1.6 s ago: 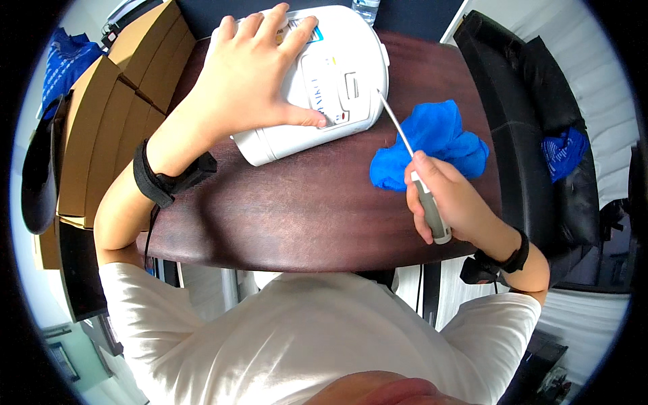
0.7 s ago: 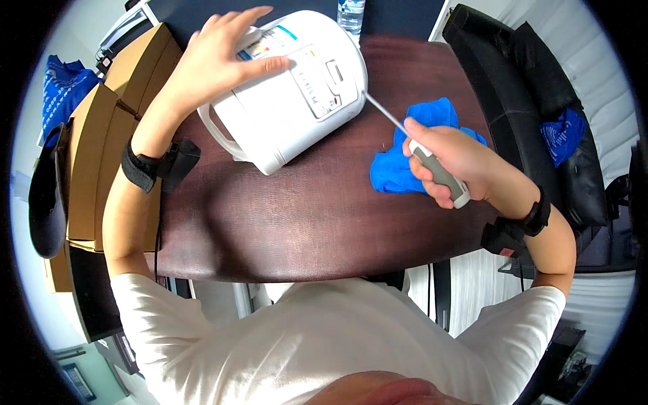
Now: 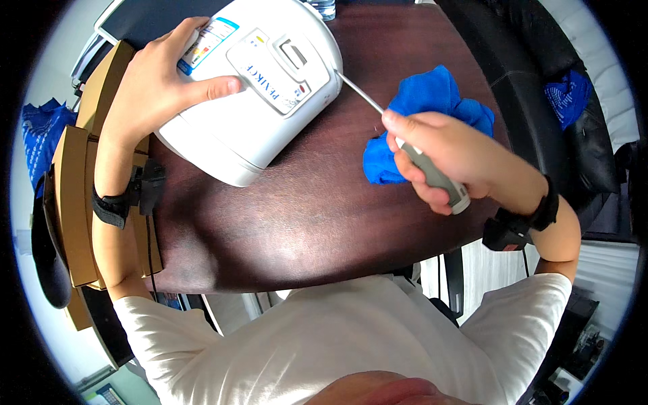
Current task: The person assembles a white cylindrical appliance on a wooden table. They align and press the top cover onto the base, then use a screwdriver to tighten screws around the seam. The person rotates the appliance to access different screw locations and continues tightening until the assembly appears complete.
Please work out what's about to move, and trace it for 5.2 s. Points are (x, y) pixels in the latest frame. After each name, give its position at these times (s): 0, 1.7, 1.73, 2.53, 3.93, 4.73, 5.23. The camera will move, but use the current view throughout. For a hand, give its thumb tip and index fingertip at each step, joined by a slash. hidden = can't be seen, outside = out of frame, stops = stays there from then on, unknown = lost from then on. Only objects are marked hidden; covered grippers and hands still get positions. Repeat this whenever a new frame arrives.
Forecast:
white cylindrical rice cooker: (251, 89) (256, 88) (259, 87) (264, 100) (262, 84) (258, 81) (255, 79)
screwdriver with gray and white handle: (404, 144) (435, 97) (436, 92) (446, 154) (412, 112) (406, 105) (404, 104)
left hand: (235, 93)/(206, 27) (252, 105)/(215, 20) (256, 107)/(218, 21) (289, 153)/(259, 45) (242, 90)/(230, 7) unknown
right hand: (387, 113)/(397, 157) (415, 65)/(439, 117) (419, 61)/(441, 114) (426, 120)/(443, 180) (389, 88)/(414, 123) (377, 82)/(407, 114) (375, 79)/(410, 117)

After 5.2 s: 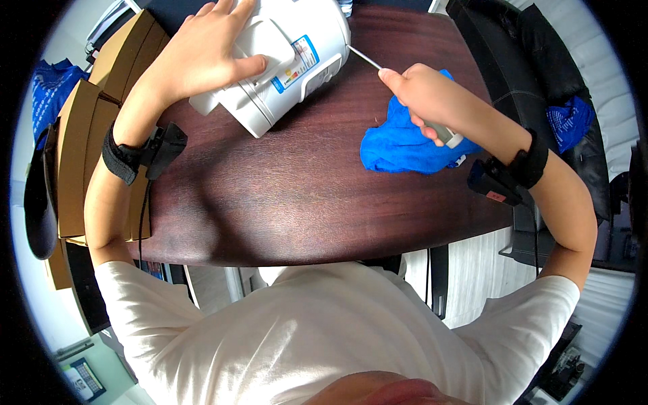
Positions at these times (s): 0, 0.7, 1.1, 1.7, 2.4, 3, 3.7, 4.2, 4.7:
white cylindrical rice cooker: (271, 56) (262, 52) (258, 44) (263, 45) (259, 38) (265, 48) (266, 52) (255, 42) (251, 39)
screwdriver with gray and white handle: (405, 95) (401, 91) (399, 86) (360, 39) (380, 58) (403, 109) (396, 111) (381, 84) (375, 65)
left hand: (245, 56)/outside (239, 60)/outside (227, 48)/outside (229, 51)/outside (232, 50)/outside (246, 31)/outside (255, 37)/outside (234, 18)/outside (231, 11)/outside
right hand: (381, 70)/(410, 108) (376, 70)/(409, 106) (384, 65)/(403, 101) (335, 44)/(350, 54) (358, 43)/(378, 77) (387, 83)/(398, 124) (377, 94)/(404, 128) (360, 64)/(388, 105) (354, 54)/(380, 73)

